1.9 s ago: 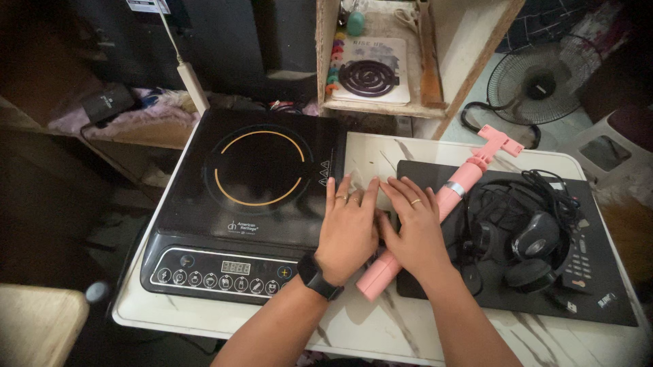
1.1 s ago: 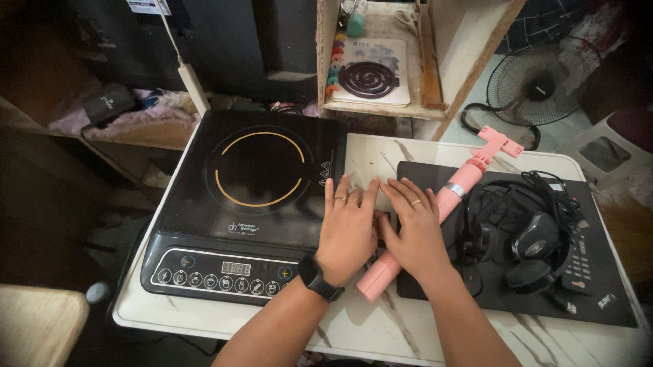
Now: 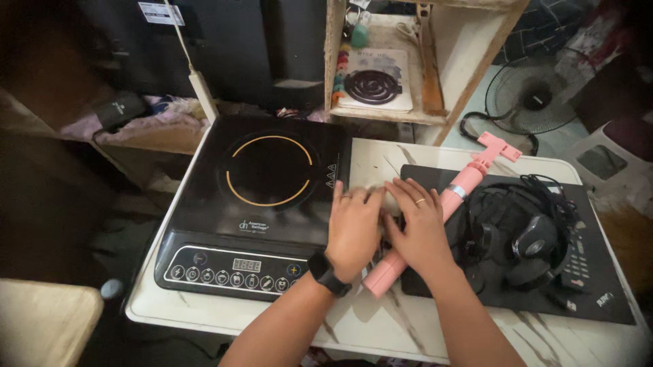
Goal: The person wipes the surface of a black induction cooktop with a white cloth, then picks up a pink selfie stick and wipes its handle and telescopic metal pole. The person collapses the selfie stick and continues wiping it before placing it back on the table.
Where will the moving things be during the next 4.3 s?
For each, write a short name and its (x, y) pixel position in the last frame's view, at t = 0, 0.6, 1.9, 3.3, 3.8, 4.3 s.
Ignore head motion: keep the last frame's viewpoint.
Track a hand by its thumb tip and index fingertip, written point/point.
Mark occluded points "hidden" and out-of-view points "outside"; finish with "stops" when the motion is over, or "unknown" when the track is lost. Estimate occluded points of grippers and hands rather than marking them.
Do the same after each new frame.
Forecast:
white cloth: hidden (338, 190) (293, 126) (294, 140) (270, 118) (219, 202)
left hand: (376, 218)/(381, 187) (290, 173)/(292, 143) (181, 162)/(178, 153) (189, 164)/(186, 154) (187, 164)/(186, 154) (175, 162)/(181, 157)
right hand: (387, 216)/(388, 183) (349, 187)/(343, 167) (292, 163)/(295, 129) (285, 190)/(296, 144) (255, 156)/(272, 122) (229, 274)/(223, 212)

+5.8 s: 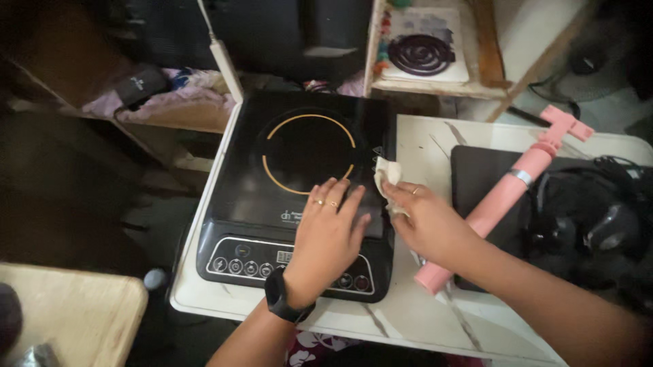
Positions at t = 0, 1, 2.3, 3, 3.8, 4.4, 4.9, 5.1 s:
white cloth: (388, 177) (398, 127) (396, 115) (324, 212) (216, 173) (254, 96) (230, 162) (221, 201)
left hand: (367, 216)/(360, 185) (362, 195)/(368, 184) (344, 191)/(349, 174) (219, 196)/(214, 172) (202, 196)/(197, 172) (206, 192)/(200, 170) (204, 193)/(195, 170) (196, 195)/(189, 171)
right hand: (400, 214)/(382, 181) (403, 128)/(395, 118) (405, 121)/(393, 113) (361, 233)/(326, 217) (237, 198)/(229, 190) (272, 105)/(255, 99) (258, 176)/(232, 172) (249, 226)/(235, 223)

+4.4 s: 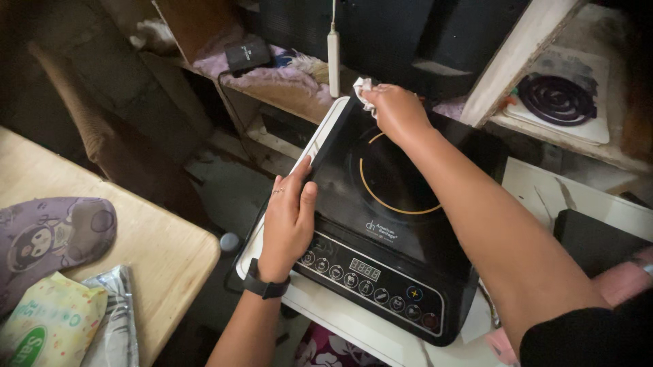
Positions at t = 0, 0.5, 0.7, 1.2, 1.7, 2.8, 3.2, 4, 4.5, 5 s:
white cloth: (364, 93) (329, 154) (314, 191) (326, 128) (358, 83) (343, 103) (365, 83) (454, 118) (388, 96) (383, 93)
left hand: (313, 183)/(309, 158) (311, 183)/(304, 157) (305, 184)/(299, 156) (303, 184)/(284, 148) (300, 181)/(284, 147) (321, 193)/(305, 151) (324, 192)/(310, 152) stops
right hand: (379, 106)/(364, 96) (351, 175)/(327, 164) (334, 224)/(321, 216) (346, 136)/(325, 134) (373, 90)/(362, 90) (362, 117)/(340, 108) (381, 102)/(361, 87) (467, 136)/(450, 120) (402, 109)/(383, 96) (397, 113)/(382, 103)

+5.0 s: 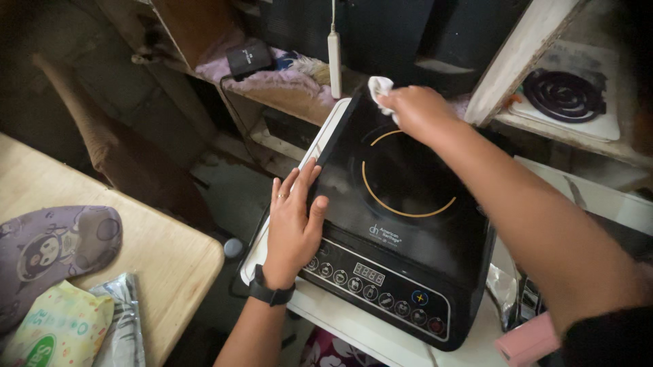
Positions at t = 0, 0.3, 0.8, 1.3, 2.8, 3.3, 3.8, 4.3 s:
white cloth: (382, 94) (438, 117) (392, 98) (352, 97) (294, 203) (412, 264) (401, 251) (296, 194)
left hand: (329, 196)/(311, 158) (327, 196)/(311, 158) (327, 194)/(311, 157) (309, 189)/(305, 155) (270, 227)/(274, 195) (272, 233)/(276, 198) (280, 236)/(282, 199) (279, 236)/(278, 198)
right hand: (397, 114)/(381, 104) (458, 140)/(436, 125) (410, 118)/(389, 101) (372, 120)/(352, 108) (301, 225)/(296, 213) (422, 299)/(406, 265) (420, 291)/(400, 261) (299, 233)/(295, 220)

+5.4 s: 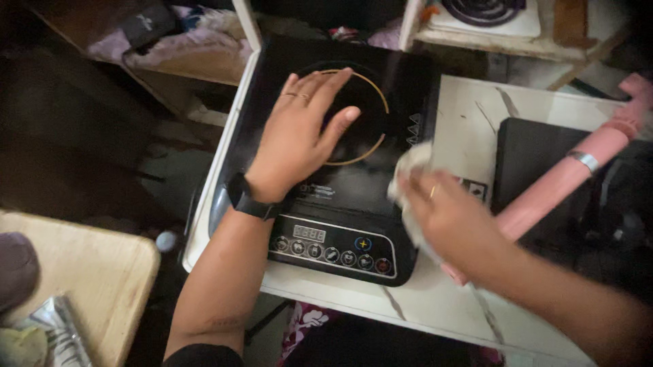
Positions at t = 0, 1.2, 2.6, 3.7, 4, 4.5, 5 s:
white cloth: (410, 183) (377, 235) (325, 228) (377, 241) (364, 247) (223, 230) (330, 257)
left hand: (353, 114)/(344, 71) (256, 115)/(272, 97) (260, 122)/(275, 106) (235, 110)/(261, 110) (236, 111)/(262, 113) (224, 105)/(254, 108) (231, 110)/(257, 113)
right hand: (424, 215)/(406, 181) (382, 262)/(368, 234) (325, 244)/(319, 227) (392, 255)/(371, 233) (366, 279)/(356, 247) (220, 271)/(200, 238) (338, 285)/(317, 261)

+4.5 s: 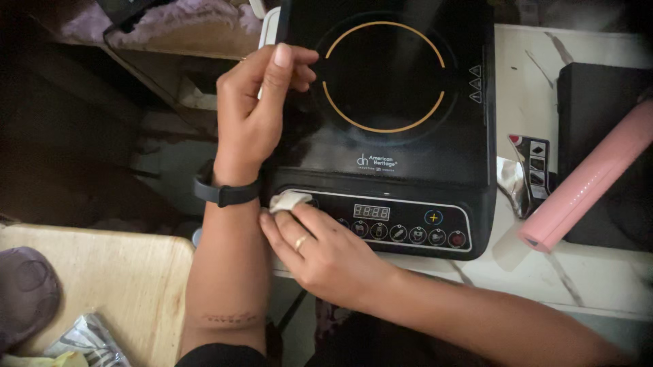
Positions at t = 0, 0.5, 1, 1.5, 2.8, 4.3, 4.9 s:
white cloth: (289, 202) (403, 218) (480, 186) (458, 118) outside outside outside
pink selfie stick: (617, 151) (617, 151) (617, 151) (617, 151) outside outside outside
left hand: (286, 50)/(310, 56) (294, 55)/(314, 62) (302, 56)/(320, 61) (283, 58)/(301, 50) outside/(640, 105) (628, 160)/outside (581, 114)/outside
right hand: (291, 247)/(267, 213) (415, 246)/(392, 223) (495, 220)/(472, 188) (475, 137)/(449, 105) outside outside outside

